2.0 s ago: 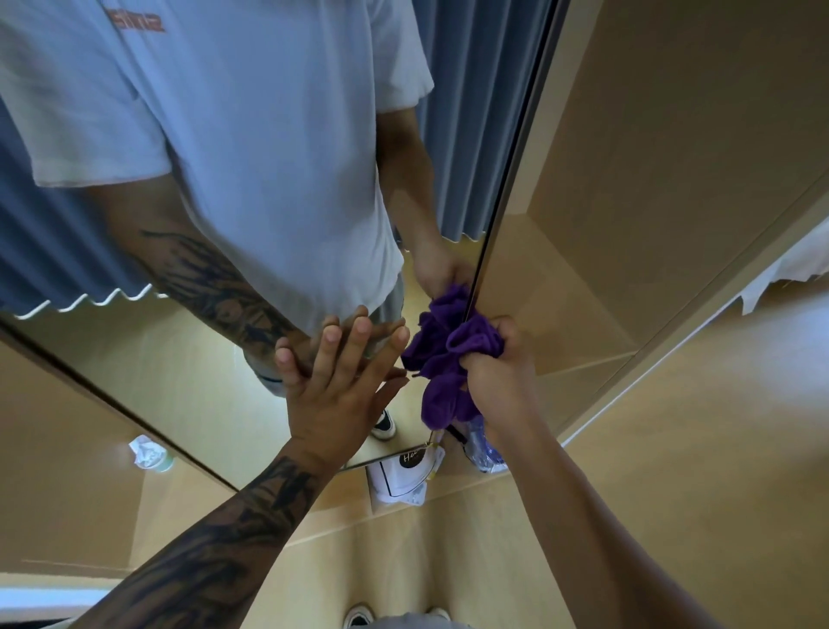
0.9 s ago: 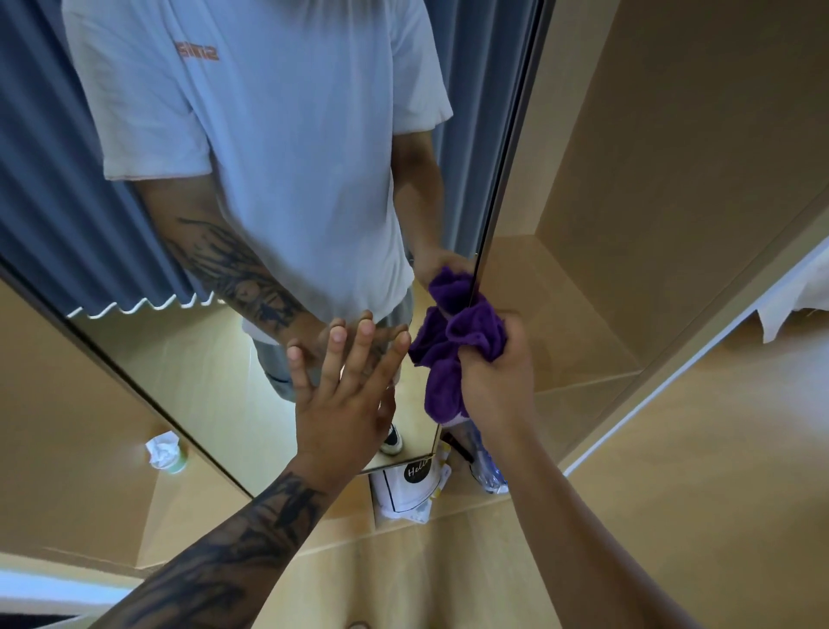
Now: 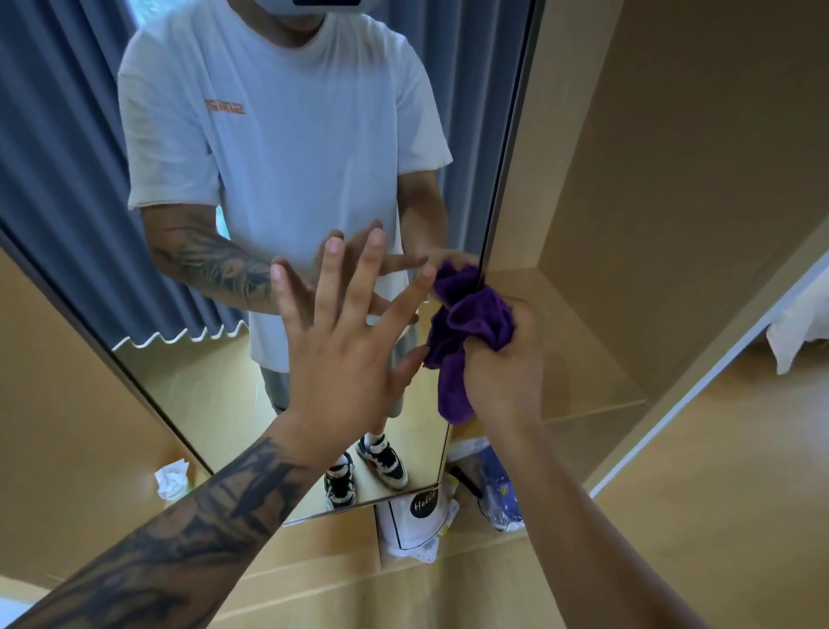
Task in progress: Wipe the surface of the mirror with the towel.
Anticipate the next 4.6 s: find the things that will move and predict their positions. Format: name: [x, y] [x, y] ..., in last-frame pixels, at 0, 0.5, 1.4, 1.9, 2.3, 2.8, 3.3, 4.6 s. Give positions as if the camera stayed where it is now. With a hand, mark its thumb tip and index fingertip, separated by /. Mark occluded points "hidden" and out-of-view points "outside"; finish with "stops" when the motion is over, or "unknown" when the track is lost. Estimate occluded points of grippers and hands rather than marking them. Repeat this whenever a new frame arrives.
purple towel: [469, 340] [471, 317] [479, 280] [477, 283] [469, 327] [474, 314] [489, 258] [490, 181]
left hand: [422, 330]/[415, 264] [414, 328]/[416, 265] [413, 328]/[414, 264] [411, 326]/[410, 264] [414, 326]/[412, 264] [411, 326]/[414, 261] [402, 314]/[402, 245] [425, 200]/[420, 71]
right hand: [470, 337]/[474, 300] [473, 311]/[477, 274] [479, 275]/[488, 228] [477, 278]/[488, 231] [467, 310]/[474, 282] [466, 294]/[477, 266] [484, 246]/[495, 200] [488, 174]/[517, 110]

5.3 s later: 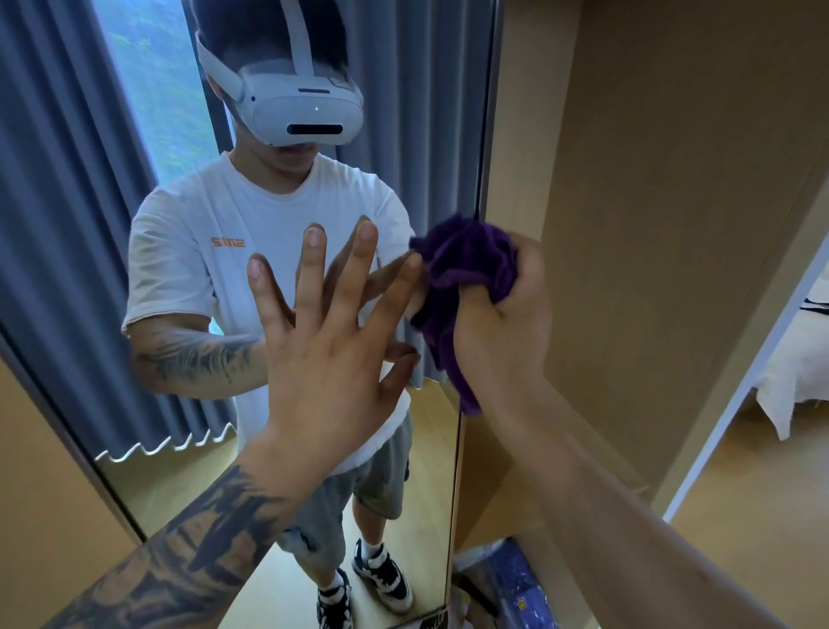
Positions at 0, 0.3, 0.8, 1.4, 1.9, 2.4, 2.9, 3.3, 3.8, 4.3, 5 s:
purple towel: [466, 279] [460, 328] [459, 317] [459, 340] [458, 320] [460, 268] [458, 268] [460, 170] [468, 118] [470, 122] [478, 108]
left hand: [405, 332]/[401, 244] [409, 333]/[400, 246] [412, 333]/[402, 246] [412, 336]/[400, 245] [411, 337]/[404, 244] [408, 336]/[399, 246] [375, 193]/[364, 114] [408, 160]/[371, 47] [406, 171]/[375, 41] stops
right hand: [463, 276]/[481, 236] [457, 317]/[473, 279] [457, 314]/[476, 274] [459, 338]/[467, 299] [455, 326]/[473, 276] [441, 288]/[480, 216] [442, 298]/[477, 226] [450, 206]/[498, 111] [462, 126]/[508, 47] [460, 126]/[505, 48] [465, 94]/[508, 15]

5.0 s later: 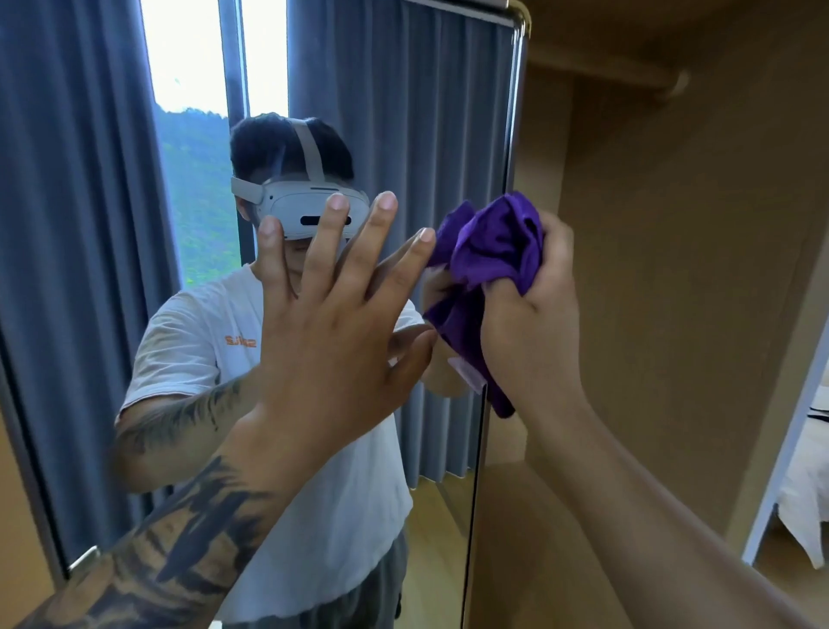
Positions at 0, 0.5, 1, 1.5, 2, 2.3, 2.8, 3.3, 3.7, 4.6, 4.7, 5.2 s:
purple towel: [490, 272] [495, 251] [495, 213] [494, 215] [498, 156] [492, 219] [488, 206] [489, 155] [452, 32] [433, 17] [429, 11] [474, 42]
left hand: [428, 317]/[406, 224] [422, 315]/[410, 226] [424, 315]/[412, 227] [432, 258]/[414, 182] [423, 249]/[410, 154] [424, 246]/[406, 150] [424, 245]/[406, 149] [398, 210]/[381, 107] [399, 200]/[382, 85] [393, 208]/[372, 135] [394, 205]/[373, 125] [394, 206]/[376, 113]
right hand: [480, 263]/[513, 209] [490, 233]/[514, 178] [496, 195]/[513, 136] [490, 194]/[511, 131] [503, 139]/[521, 66] [488, 188]/[514, 122] [482, 177]/[519, 105] [494, 143]/[531, 62] [451, 38]/outside [342, 28]/outside [355, 29]/outside [409, 52]/outside

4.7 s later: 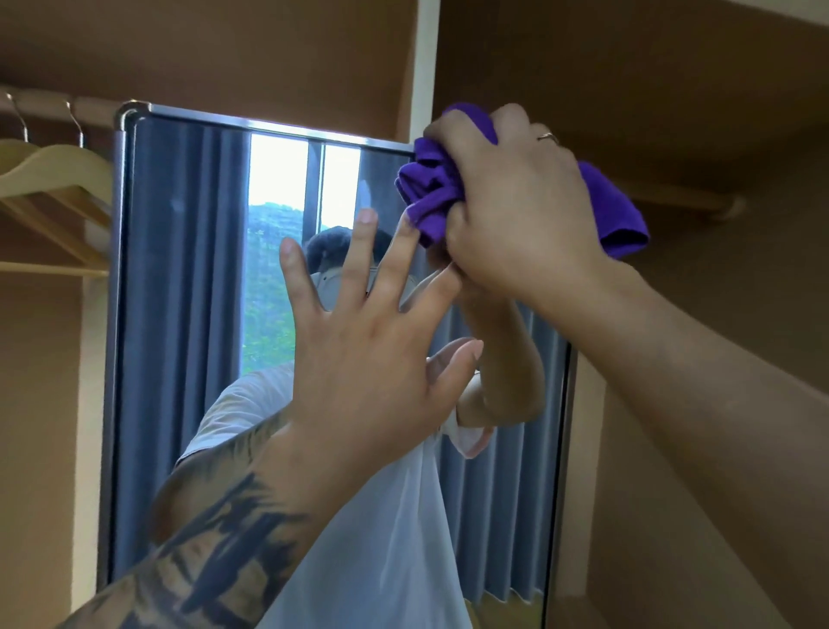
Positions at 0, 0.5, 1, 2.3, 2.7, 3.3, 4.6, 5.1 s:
purple towel: [505, 182] [544, 203] [529, 192] [249, 249] [212, 262] [227, 279] [197, 247] [383, 185]
left hand: [466, 335]/[450, 266] [466, 336]/[454, 257] [379, 312]/[365, 259] [126, 273]/[131, 213] [133, 282]/[153, 232] [132, 285]/[137, 229] [119, 279]/[122, 223] [103, 275]/[92, 224]
right hand: [442, 196]/[438, 129] [486, 211]/[497, 125] [467, 187]/[486, 132] [248, 322]/[189, 220] [210, 330]/[168, 237] [209, 364]/[161, 260] [231, 270]/[161, 228] [389, 221]/[354, 158]

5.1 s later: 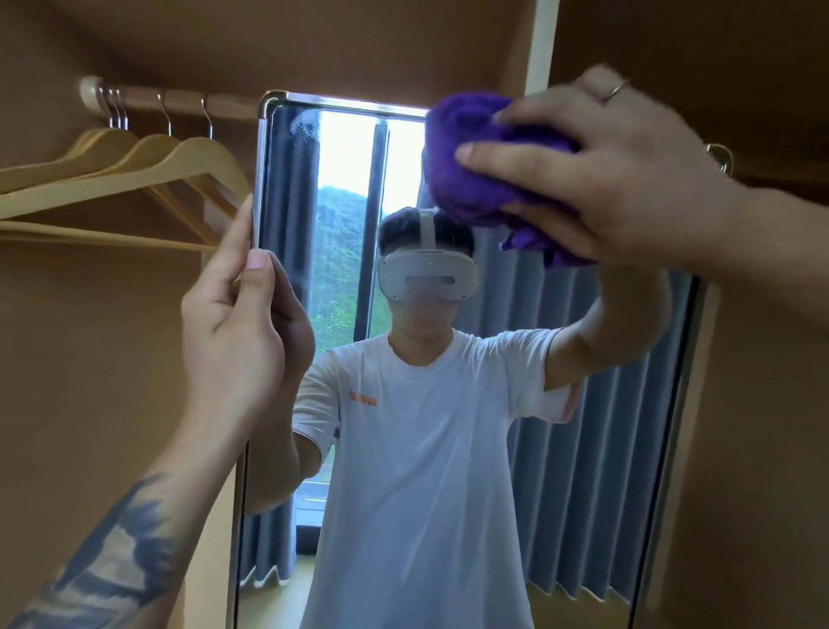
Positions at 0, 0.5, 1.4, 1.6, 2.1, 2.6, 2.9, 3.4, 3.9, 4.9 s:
purple towel: [499, 166] [515, 241] [604, 190] [542, 297] [533, 266] [633, 189] [651, 194] [486, 203] [401, 323] [326, 269]
left hand: [245, 252]/[237, 207] [260, 261]/[253, 207] [252, 253]/[237, 205] [256, 253]/[242, 201] [258, 258]/[245, 207] [255, 256]/[248, 209] [260, 259]/[250, 209] [259, 263]/[249, 212] [265, 274]/[256, 223] [254, 309]/[255, 263]
right hand: [502, 202]/[471, 140] [524, 284]/[491, 225] [601, 232]/[589, 158] [553, 334]/[518, 288] [552, 303]/[517, 246] [620, 240]/[615, 160] [638, 250]/[624, 166] [484, 265]/[465, 184] [431, 365]/[376, 309] [357, 322]/[300, 249]

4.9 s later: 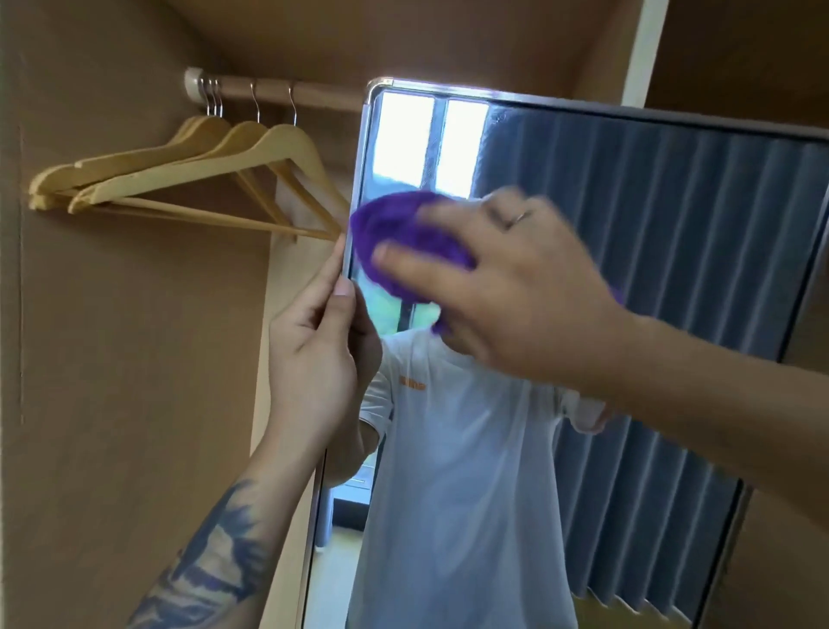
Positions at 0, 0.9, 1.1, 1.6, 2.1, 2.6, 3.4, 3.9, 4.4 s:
purple towel: [417, 249] [401, 318] [471, 228] [485, 356] [598, 268] [619, 303] [659, 351] [708, 314] [727, 293]
left hand: [347, 284]/[352, 241] [340, 318]/[344, 277] [336, 324]/[337, 282] [343, 330]/[340, 288] [342, 332]/[341, 292] [331, 326]/[329, 282] stops
right hand: [441, 302]/[397, 230] [449, 344]/[382, 310] [487, 284]/[456, 209] [517, 375]/[462, 353] [607, 311]/[591, 231] [608, 353]/[601, 289] [647, 398]/[636, 339] [710, 356]/[692, 287] [708, 335]/[720, 258]

